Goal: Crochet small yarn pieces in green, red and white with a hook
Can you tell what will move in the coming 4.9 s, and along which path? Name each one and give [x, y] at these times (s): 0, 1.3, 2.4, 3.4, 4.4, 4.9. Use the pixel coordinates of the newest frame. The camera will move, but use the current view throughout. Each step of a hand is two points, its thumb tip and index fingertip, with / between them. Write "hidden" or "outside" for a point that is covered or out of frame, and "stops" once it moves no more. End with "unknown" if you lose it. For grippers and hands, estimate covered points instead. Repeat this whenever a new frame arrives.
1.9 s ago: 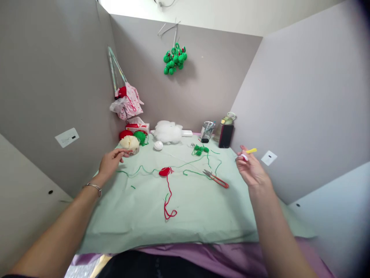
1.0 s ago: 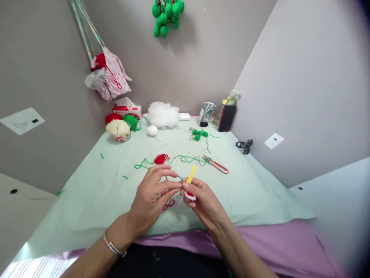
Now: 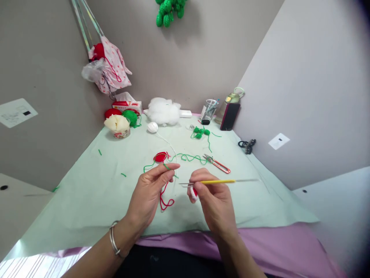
yellow-handled crochet hook: [217, 182] [211, 221] [225, 199] [216, 189] [220, 199] [218, 198]
green yarn strand: [166, 166] [178, 175] [177, 173] [180, 174] stops
left hand: [179, 172]/[180, 167] [191, 186]/[188, 169] [195, 189]/[186, 165] [194, 188]/[191, 167] [194, 190]/[190, 169] [197, 188]/[191, 167]
right hand: [191, 182]/[188, 182] [195, 195]/[187, 185] [200, 191]/[194, 189] [201, 190]/[200, 187] [194, 188]/[192, 187] [195, 190]/[193, 188]

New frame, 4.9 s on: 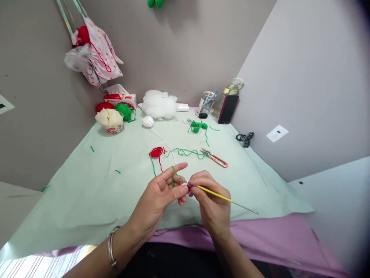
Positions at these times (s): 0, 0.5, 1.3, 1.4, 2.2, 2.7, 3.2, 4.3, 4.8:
yellow-handled crochet hook: [215, 194] [221, 180] [226, 182] [216, 188] [221, 184] [230, 183] [226, 212] [223, 189] [229, 186]
small red and white crochet piece: [187, 188] [182, 190] [184, 188] [186, 188] [187, 190] [187, 190] [184, 189] [186, 190] [180, 191]
left hand: [193, 184]/[188, 162] [184, 183]/[187, 167] [186, 179]/[187, 167] [189, 183]/[188, 168] [193, 192]/[189, 169] [189, 188]/[188, 173] [189, 187]/[189, 178] [190, 186]/[188, 169] [186, 182]/[187, 173]
right hand: [191, 186]/[189, 184] [211, 178]/[202, 181] [202, 180]/[197, 179] [196, 182]/[191, 181] [199, 181]/[194, 181] [211, 183]/[202, 185] [198, 199]/[189, 196] [199, 185]/[192, 184] [206, 183]/[199, 181]

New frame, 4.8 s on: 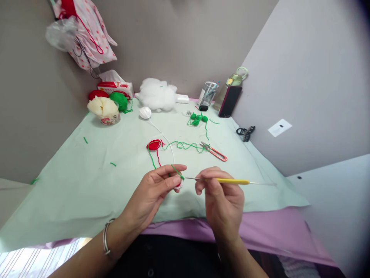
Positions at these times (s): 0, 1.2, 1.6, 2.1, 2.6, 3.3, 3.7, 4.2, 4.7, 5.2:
yellow-handled crochet hook: [231, 181] [230, 190] [221, 171] [232, 201] [225, 214] [227, 190] [215, 194] [219, 189] [221, 192] [221, 191]
small red and white crochet piece: [178, 185] [183, 184] [195, 193] [184, 185] [182, 186] [188, 185] [186, 189] [192, 191] stops
green yarn strand: [175, 169] [176, 168] [183, 171] [179, 170] [177, 171] [176, 168] [175, 169] [176, 167] [184, 168] [173, 167]
left hand: [185, 176]/[186, 167] [184, 176]/[188, 165] [192, 186]/[196, 171] [183, 180]/[194, 175] [187, 179]/[189, 165] [193, 183]/[190, 164] [184, 176]/[189, 166] [176, 177]/[184, 161] [183, 169]/[193, 162] [181, 177]/[181, 156]
right hand: [206, 177]/[199, 176] [204, 182]/[196, 183] [213, 172]/[206, 179] [203, 189]/[193, 189] [198, 195]/[189, 187] [201, 183]/[193, 183] [190, 184]/[186, 181] [192, 182]/[194, 181] [193, 184]/[194, 182] [192, 185]/[195, 184]

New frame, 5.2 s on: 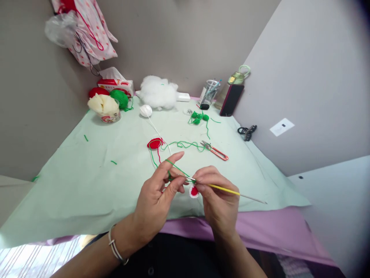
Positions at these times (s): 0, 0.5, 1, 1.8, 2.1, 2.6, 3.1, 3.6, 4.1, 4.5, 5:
yellow-handled crochet hook: [224, 190] [224, 191] [222, 194] [220, 178] [223, 169] [234, 203] [232, 206] [235, 185] [227, 192] [220, 192] [219, 194]
small red and white crochet piece: [194, 191] [193, 190] [189, 186] [191, 184] [188, 186] [184, 185] [185, 184] [187, 189] [185, 187] [187, 182] [191, 184]
green yarn strand: [175, 166] [176, 164] [174, 164] [173, 163] [175, 164] [172, 164] [174, 163] [182, 166] [177, 165] [177, 166] [173, 166]
left hand: [183, 176]/[183, 155] [192, 183]/[185, 154] [188, 179]/[182, 157] [188, 178]/[178, 153] [188, 180]/[180, 153] [184, 178]/[178, 153] [181, 170]/[179, 153] [185, 171]/[194, 157] [182, 175]/[188, 160] [184, 177]/[187, 181] [183, 176]/[185, 162]
right hand: [194, 184]/[197, 182] [194, 183]/[196, 182] [192, 181]/[190, 178] [202, 175]/[195, 175] [212, 170]/[202, 176] [205, 192]/[191, 190] [204, 191]/[191, 189] [213, 181]/[201, 184] [202, 186]/[192, 186] [196, 185]/[185, 183] [194, 184]/[185, 182]

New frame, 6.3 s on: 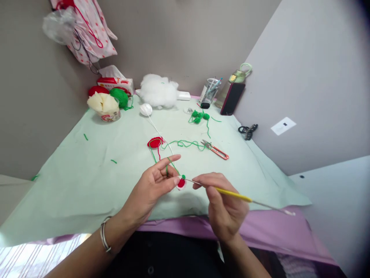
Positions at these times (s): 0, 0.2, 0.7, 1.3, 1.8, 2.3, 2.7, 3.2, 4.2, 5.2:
yellow-handled crochet hook: [233, 195] [227, 186] [234, 183] [225, 170] [234, 188] [194, 217] [224, 188] [199, 213] [221, 185] [223, 169]
small red and white crochet piece: [181, 183] [188, 188] [178, 178] [185, 185] [185, 184] [188, 185] [190, 186] [190, 185] [192, 184] [185, 186]
green yarn strand: [172, 164] [176, 165] [174, 164] [179, 168] stops
left hand: [184, 176]/[184, 158] [188, 181]/[186, 158] [185, 173]/[188, 161] [187, 181]/[189, 165] [187, 180]/[187, 163] [188, 181]/[184, 157] [192, 182]/[189, 161] [191, 178]/[188, 161] [187, 177]/[187, 162] [186, 181]/[185, 161]
right hand: [206, 184]/[198, 180] [205, 180]/[197, 181] [207, 177]/[199, 174] [212, 170]/[202, 174] [208, 184]/[198, 185] [191, 194]/[179, 186] [203, 180]/[194, 179] [189, 187]/[182, 180] [193, 177]/[194, 176] [207, 171]/[200, 174]

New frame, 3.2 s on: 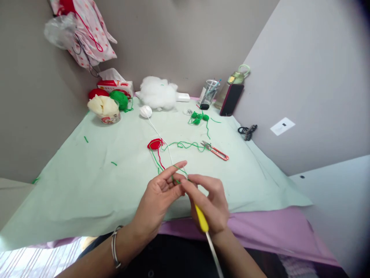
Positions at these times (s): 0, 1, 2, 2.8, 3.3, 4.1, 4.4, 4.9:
yellow-handled crochet hook: [200, 215] [221, 187] [223, 171] [221, 226] [231, 216] [228, 179] [235, 182] [233, 216]
small red and white crochet piece: [191, 187] [192, 186] [186, 188] [185, 185] [183, 183] [189, 188] [187, 189] [185, 185]
right hand: [189, 189]/[183, 182] [194, 179]/[195, 178] [207, 173]/[200, 176] [195, 197]/[185, 192] [203, 194]/[196, 187] [207, 177]/[200, 177] [212, 182]/[204, 182] [201, 195]/[193, 191]

